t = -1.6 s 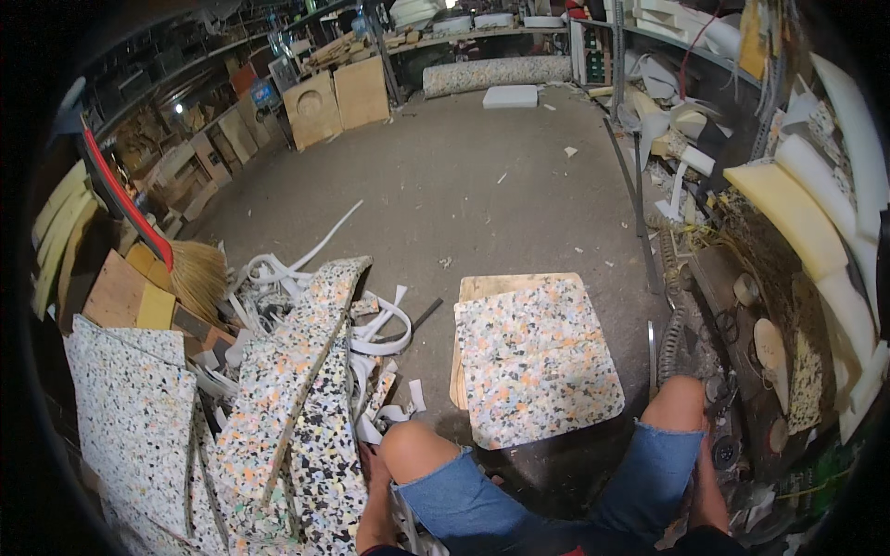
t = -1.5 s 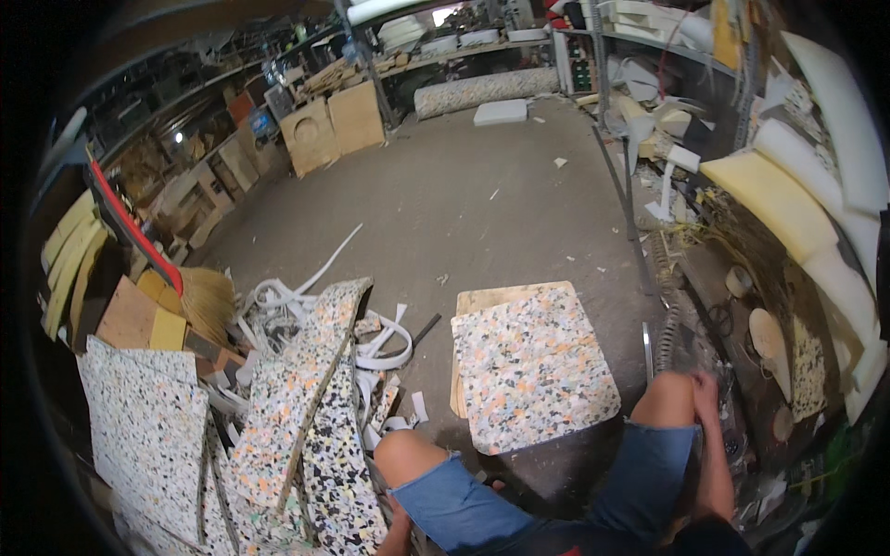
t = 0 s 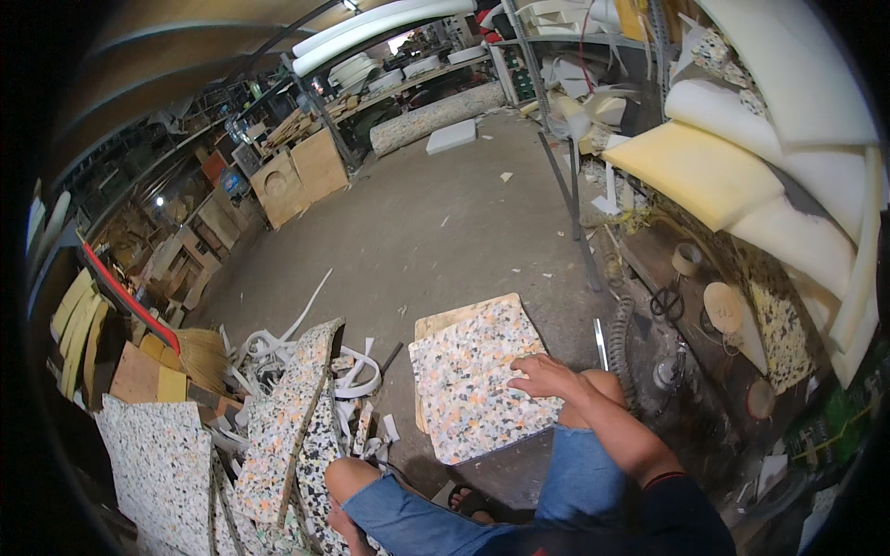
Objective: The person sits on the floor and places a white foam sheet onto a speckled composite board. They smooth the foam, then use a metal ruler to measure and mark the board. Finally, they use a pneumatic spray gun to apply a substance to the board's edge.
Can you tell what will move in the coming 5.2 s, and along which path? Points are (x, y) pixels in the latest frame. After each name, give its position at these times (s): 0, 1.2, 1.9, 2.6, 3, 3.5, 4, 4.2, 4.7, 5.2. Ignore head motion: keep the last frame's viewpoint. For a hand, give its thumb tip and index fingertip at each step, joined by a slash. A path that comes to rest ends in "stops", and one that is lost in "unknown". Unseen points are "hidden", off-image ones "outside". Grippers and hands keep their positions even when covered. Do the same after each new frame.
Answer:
left hand: (331, 501)/(342, 497) (312, 443)/(325, 448) (322, 444)/(329, 467) (323, 440)/(330, 461) (325, 439)/(334, 458) (337, 443)/(341, 453) (334, 443)/(342, 456) (335, 439)/(343, 456) stops
right hand: (511, 384)/(514, 369) (519, 384)/(527, 374) (521, 389)/(531, 379) (521, 385)/(529, 376) (523, 383)/(532, 373) (533, 380)/(541, 366) (532, 382)/(540, 368) stops

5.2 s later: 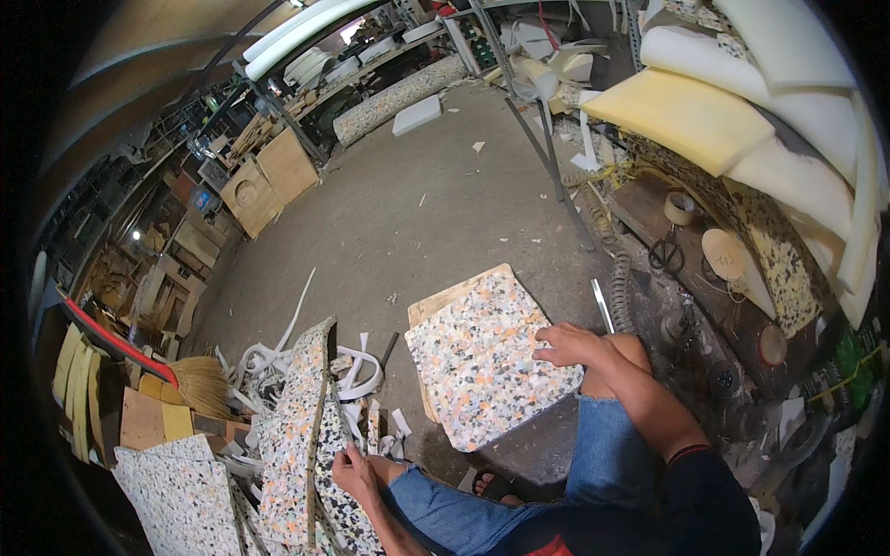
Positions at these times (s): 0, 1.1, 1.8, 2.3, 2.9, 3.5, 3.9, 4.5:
left hand: (348, 443)/(356, 459) (340, 450)/(354, 460) (345, 447)/(356, 468) (347, 447)/(357, 465) (348, 445)/(357, 463) (346, 444)/(354, 464) (353, 496)/(350, 494) outside
right hand: (536, 357)/(542, 345) (537, 356)/(544, 344) (537, 355)/(544, 343) (537, 355)/(544, 344) (537, 356)/(542, 343) (538, 354)/(543, 339) (538, 340)/(538, 327) (524, 346)/(528, 334)

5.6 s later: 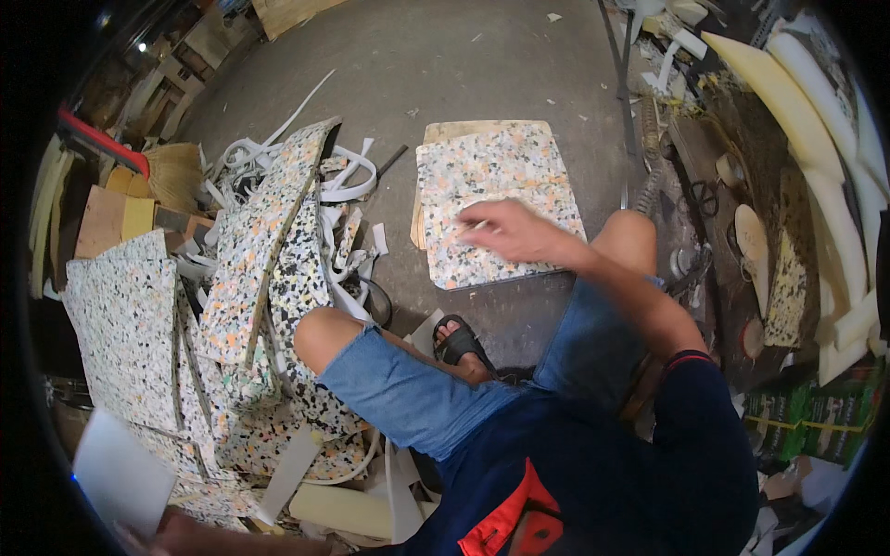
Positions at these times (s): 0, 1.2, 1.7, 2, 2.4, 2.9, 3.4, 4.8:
white foam sheet: hidden (448, 193) (515, 154) (558, 123) (529, 142) (486, 157) (485, 173) (486, 184)
right hand: (462, 237)/(459, 223) (603, 163)/(590, 133) (684, 78)/(673, 62) (730, 59)/(723, 49) (653, 112)/(657, 105) (608, 183)/(611, 181) (592, 192)/(598, 191) (591, 198)/(594, 196)

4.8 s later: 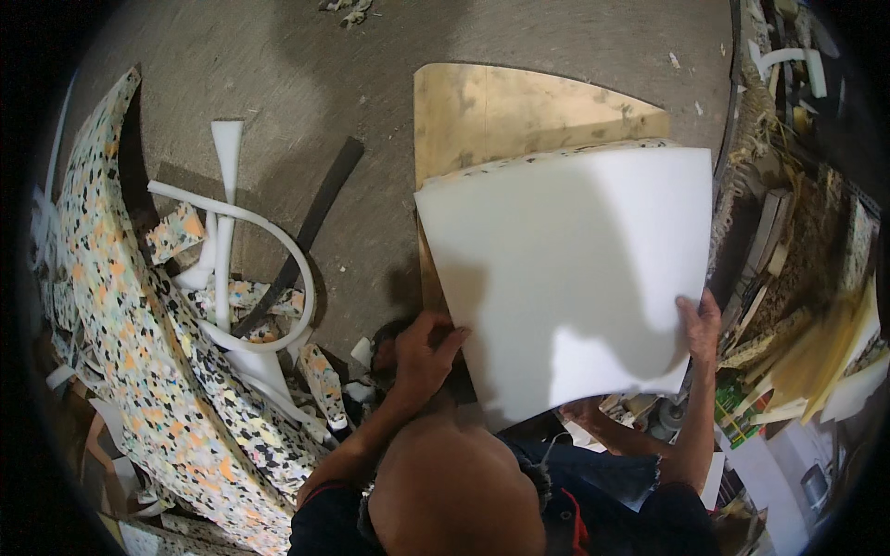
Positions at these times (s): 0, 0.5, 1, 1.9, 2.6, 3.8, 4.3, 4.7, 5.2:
white foam sheet: (573, 275) (569, 275) (574, 276) (572, 271) (573, 258) (585, 271) (602, 280) (615, 272) (597, 273)
left hand: (464, 331)/(452, 325) (463, 332)/(450, 323) (467, 328)/(456, 321) (464, 321)/(445, 314) (547, 192)/(540, 155) (578, 199)/(597, 145) (574, 210)/(581, 144) (613, 190)/(627, 133) (636, 189)/(636, 141)
right hand: (681, 299)/(683, 289) (678, 299)/(680, 290) (680, 292)/(681, 282) (676, 290)/(678, 281) (665, 295)/(669, 288) (642, 274)/(649, 264) (639, 278)/(646, 263) (638, 275)/(649, 253) (634, 264)/(648, 246)

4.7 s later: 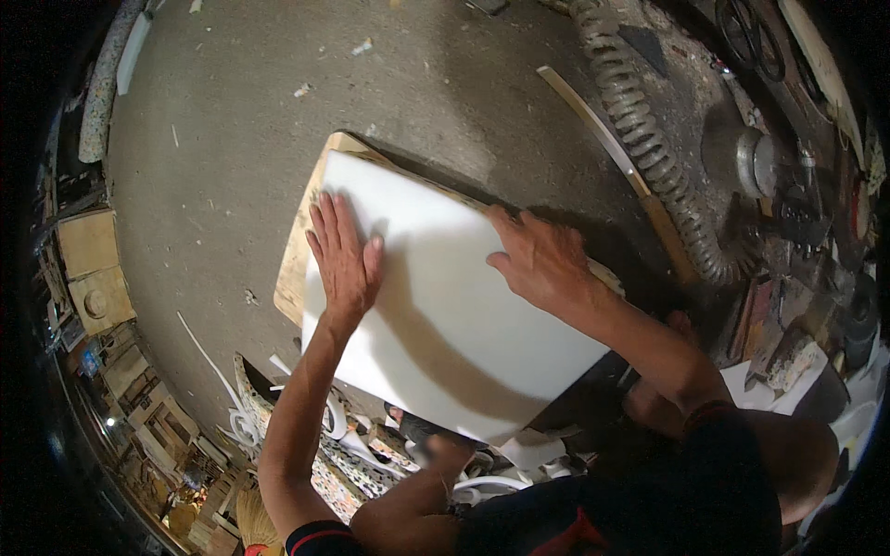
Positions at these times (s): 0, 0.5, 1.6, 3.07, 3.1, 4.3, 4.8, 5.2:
white foam sheet: (448, 292) (449, 300) (446, 325) (461, 321) (457, 320) (471, 333) (464, 331) (458, 322)
left hand: (379, 237)/(336, 200) (390, 212)/(345, 192) (497, 409)/(500, 399) (507, 394)/(512, 399) (506, 394)/(511, 398) unknown
right hand: (494, 261)/(500, 216) (503, 241)/(517, 194) (595, 260)/(594, 247) (591, 284)/(596, 273) (589, 284)/(594, 273) (599, 287)/(604, 266) (604, 272)/(606, 245) (603, 275)/(605, 253)

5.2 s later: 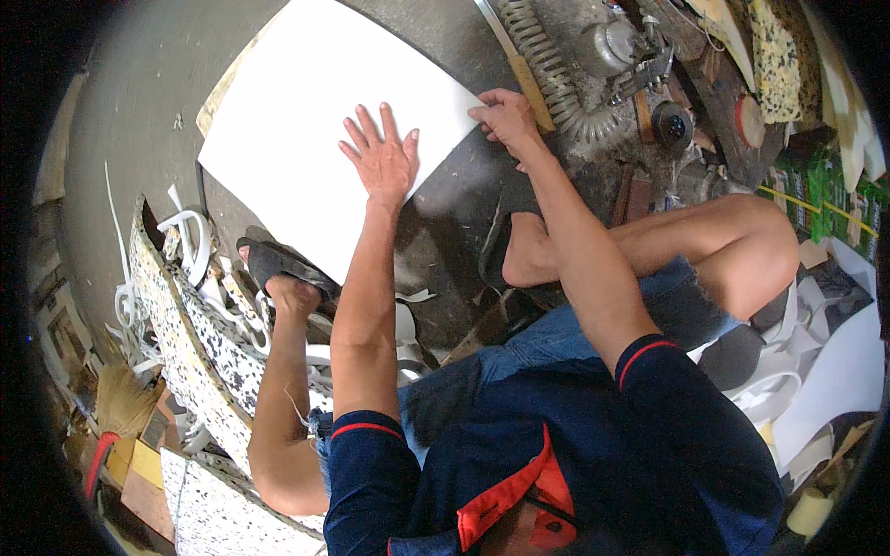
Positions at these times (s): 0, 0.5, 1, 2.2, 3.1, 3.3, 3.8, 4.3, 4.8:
white foam sheet: (334, 128) (335, 116) (342, 115) (314, 119) (330, 125) (326, 128) (325, 136) (327, 137) (320, 132)
left hand: (412, 132)/(379, 107) (426, 148)/(400, 116) (423, 149)/(398, 116) (368, 129)/(331, 117) (242, 130)/(220, 128) (235, 134)/(216, 134) (269, 178)/(242, 184) (323, 199)/(285, 207) (351, 201)/(314, 205)
right hand: (468, 113)/(475, 104) (465, 119)/(472, 107) (467, 114)/(472, 111) (285, 39)/outside (255, 127)/(236, 107) (267, 48)/(272, 14) (413, 79)/(440, 37) (410, 118)/(428, 68) (373, 216)/(353, 179)

